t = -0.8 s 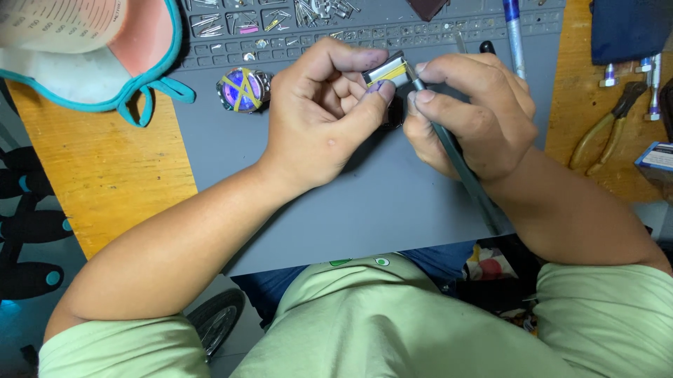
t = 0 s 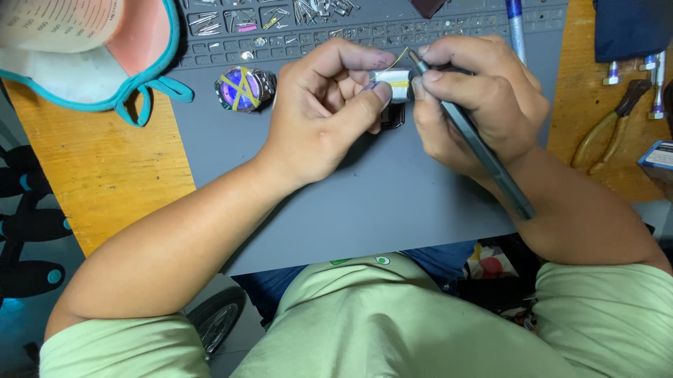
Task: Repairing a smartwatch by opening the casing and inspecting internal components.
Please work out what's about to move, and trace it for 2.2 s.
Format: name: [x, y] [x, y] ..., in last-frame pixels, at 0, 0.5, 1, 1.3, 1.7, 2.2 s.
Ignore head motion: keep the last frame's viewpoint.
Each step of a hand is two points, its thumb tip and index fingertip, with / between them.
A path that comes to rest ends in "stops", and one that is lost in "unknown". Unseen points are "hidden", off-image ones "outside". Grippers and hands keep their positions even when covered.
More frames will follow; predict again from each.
small silver smartwatch battery with yellow tape: [391, 84] [389, 79] [386, 59] [395, 59] [401, 62] [402, 60]
dark precision screwdriver: [473, 139] [477, 140] [502, 100] [495, 100] [465, 115] [455, 119]
left hand: [382, 93]/[386, 67] [377, 86]/[388, 52] [376, 78]/[378, 36] [385, 88]/[382, 39] [392, 97]/[390, 43] [393, 93]/[391, 42]
right hand: [416, 77]/[432, 80] [423, 78]/[437, 82] [451, 58]/[452, 20] [429, 69]/[474, 58] [413, 73]/[433, 88] [406, 82]/[422, 92]

